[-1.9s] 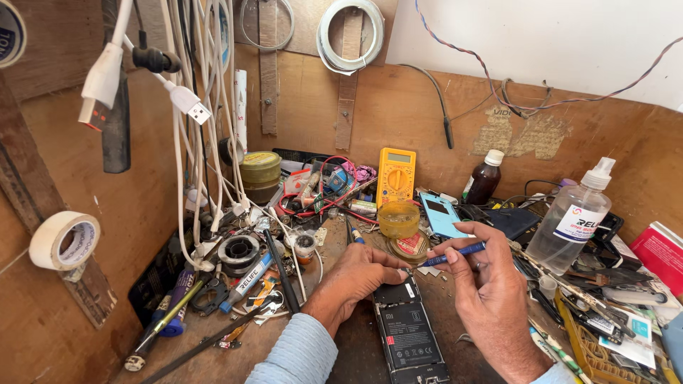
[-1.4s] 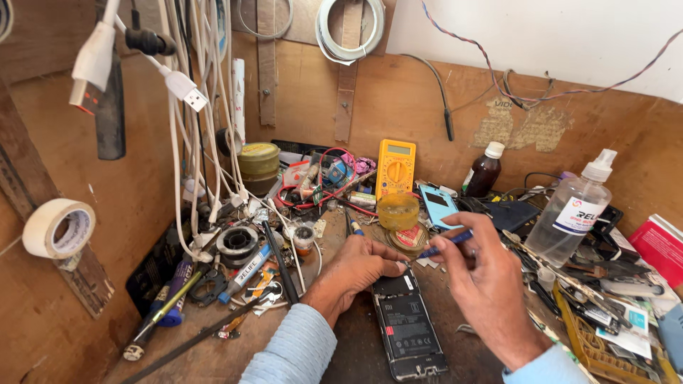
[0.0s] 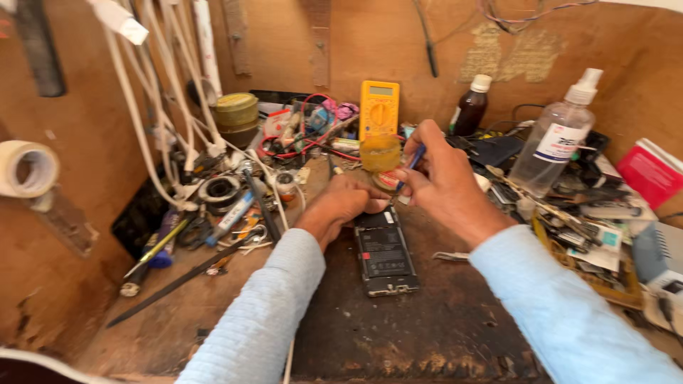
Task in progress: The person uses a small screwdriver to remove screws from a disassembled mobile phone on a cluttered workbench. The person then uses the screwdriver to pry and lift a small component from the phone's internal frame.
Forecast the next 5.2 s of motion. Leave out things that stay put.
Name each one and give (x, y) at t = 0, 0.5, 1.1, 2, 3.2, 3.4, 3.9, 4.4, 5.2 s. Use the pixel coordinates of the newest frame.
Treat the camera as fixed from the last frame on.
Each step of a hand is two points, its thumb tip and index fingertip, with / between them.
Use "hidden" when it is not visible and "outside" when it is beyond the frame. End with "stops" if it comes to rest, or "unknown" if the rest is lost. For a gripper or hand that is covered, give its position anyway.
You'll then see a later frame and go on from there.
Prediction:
opened black mobile phone: (383, 252) (385, 256) (376, 257) (385, 259) (387, 235) (375, 220) (369, 237) stops
small blue screwdriver: (410, 169) (412, 172) (404, 172) (409, 175) (477, 203) (464, 235) (463, 244) stops
black tweezers: (331, 169) (331, 169) (331, 169) (331, 169) (331, 169) (331, 169) (331, 169) (329, 185) (323, 180)
left hand: (382, 205)/(388, 197) (385, 210)/(389, 202) (379, 208)/(382, 204) (385, 211)/(389, 204) (378, 193)/(378, 174) (350, 190)/(346, 161) (359, 243)/(327, 206) (374, 250)/(339, 220) (339, 188)/(338, 179)
right hand: (395, 171)/(415, 152) (396, 174)/(413, 155) (386, 173)/(406, 149) (396, 176)/(414, 162) (467, 186)/(472, 183) (440, 235)/(455, 233) (446, 252)/(461, 244) (451, 241)/(465, 236) (448, 243)/(462, 235)

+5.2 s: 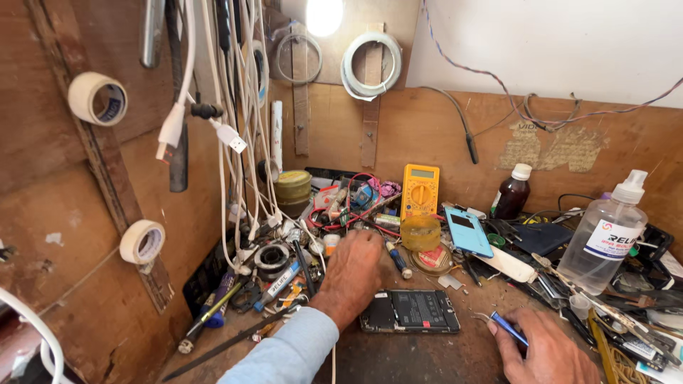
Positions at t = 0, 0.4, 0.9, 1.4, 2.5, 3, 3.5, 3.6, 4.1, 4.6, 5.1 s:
opened black mobile phone: (409, 311) (415, 310) (408, 302) (408, 302) (409, 300) (409, 299) (407, 296) stops
small blue screwdriver: (510, 330) (534, 304) (498, 250) (478, 277) (464, 280) (463, 276) (460, 278) stops
left hand: (378, 258)/(377, 249) (429, 331)/(414, 285) (420, 322)/(400, 269) (420, 325)/(398, 271) (421, 321)/(399, 278) (420, 318)/(400, 275) (419, 316)/(398, 276) (417, 316)/(396, 276) stops
right hand: (491, 328)/(506, 320) (529, 314)/(531, 285) (494, 249)/(493, 241) (475, 274)/(496, 241) (454, 286)/(474, 241) (445, 286)/(467, 237) (451, 289)/(468, 241) (449, 288)/(469, 239) (439, 282)/(463, 235) stops

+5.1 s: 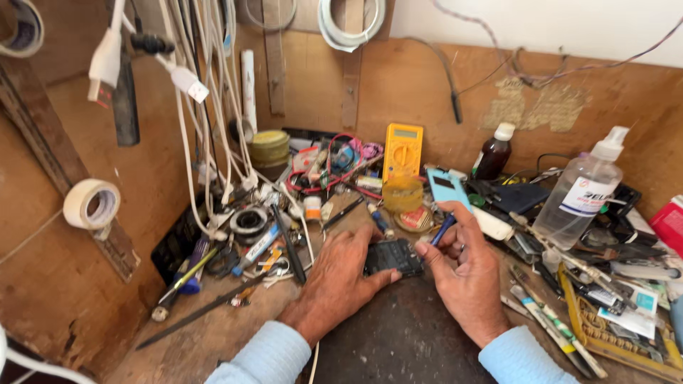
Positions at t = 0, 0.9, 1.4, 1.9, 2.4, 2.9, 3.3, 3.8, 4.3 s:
left hand: (394, 276)/(376, 237) (395, 279)/(379, 240) (395, 284)/(378, 244) (397, 278)/(378, 239) (400, 282)/(381, 239) (400, 278)/(378, 236) (401, 272)/(391, 228) (401, 271)/(390, 228) (400, 282)/(383, 225)
right hand: (420, 245)/(442, 201) (422, 246)/(445, 204) (428, 251)/(445, 206) (436, 243)/(446, 201) (441, 235)/(451, 202) (439, 228)/(448, 197) (439, 219)/(447, 188) (443, 224)/(449, 190) (438, 230)/(448, 195)

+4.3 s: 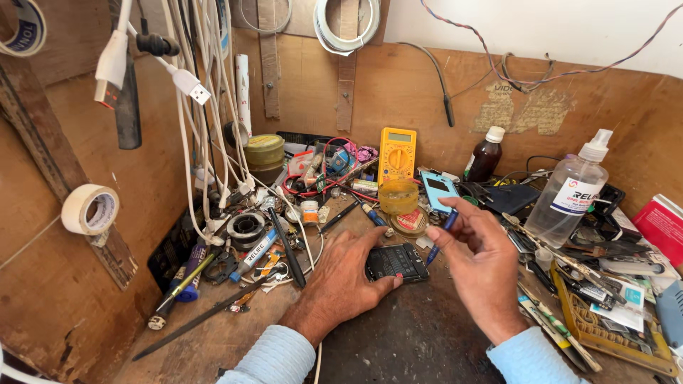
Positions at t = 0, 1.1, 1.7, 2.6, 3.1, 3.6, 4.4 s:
small blue screwdriver: (441, 238) (443, 238) (462, 234) (496, 239) (462, 242) (458, 244) (445, 245)
right hand: (433, 232)/(443, 197) (441, 237)/(447, 195) (462, 236)/(478, 191) (493, 241)/(500, 226) (457, 244)/(477, 207) (452, 245)/(469, 207) (437, 252)/(449, 208)

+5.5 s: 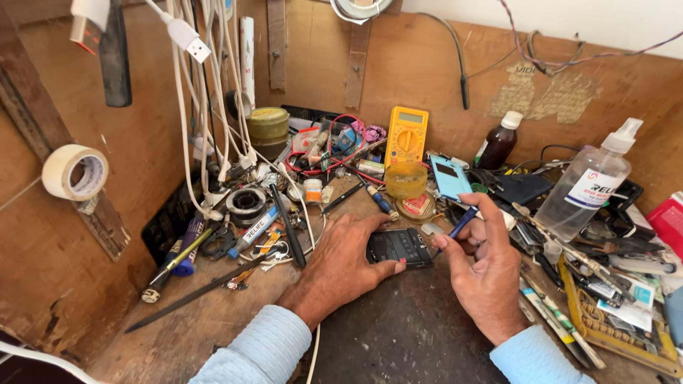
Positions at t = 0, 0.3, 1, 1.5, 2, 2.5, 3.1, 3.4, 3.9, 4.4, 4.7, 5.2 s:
small blue screwdriver: (455, 231) (455, 229) (454, 232) (455, 229) (450, 224) (453, 229) (450, 222) (448, 222) (453, 224) (471, 232) (465, 237) (477, 226)
left hand: (399, 269)/(385, 218) (398, 268)/(384, 217) (395, 268)/(386, 216) (397, 270)/(386, 218) (396, 267)/(385, 218) (394, 267)/(385, 218) (395, 268)/(386, 218) (396, 268)/(385, 220) (397, 267)/(385, 219) (399, 267)/(387, 220) (400, 272)/(391, 221) (399, 277)/(397, 228)
right hand: (441, 238)/(465, 194) (441, 239)/(464, 194) (435, 239)/(465, 193) (439, 242)/(466, 194) (444, 223)/(454, 187) (449, 213)/(457, 187) (449, 216)/(455, 185) (448, 219)/(454, 187) (456, 221)/(464, 179) (473, 225)/(485, 186) (461, 239)/(478, 200) (475, 229)/(500, 189)

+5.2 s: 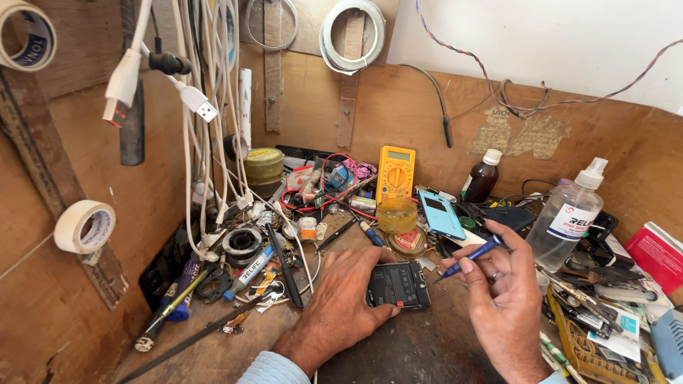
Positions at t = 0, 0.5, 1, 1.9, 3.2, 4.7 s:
small blue screwdriver: (468, 259) (453, 261) (446, 261) (445, 257) (442, 256) (440, 254)
right hand: (466, 262)/(488, 223) (449, 265)/(468, 227) (439, 260)/(459, 221) (434, 264)/(454, 220) (429, 268)/(448, 220) (427, 260)/(446, 219)

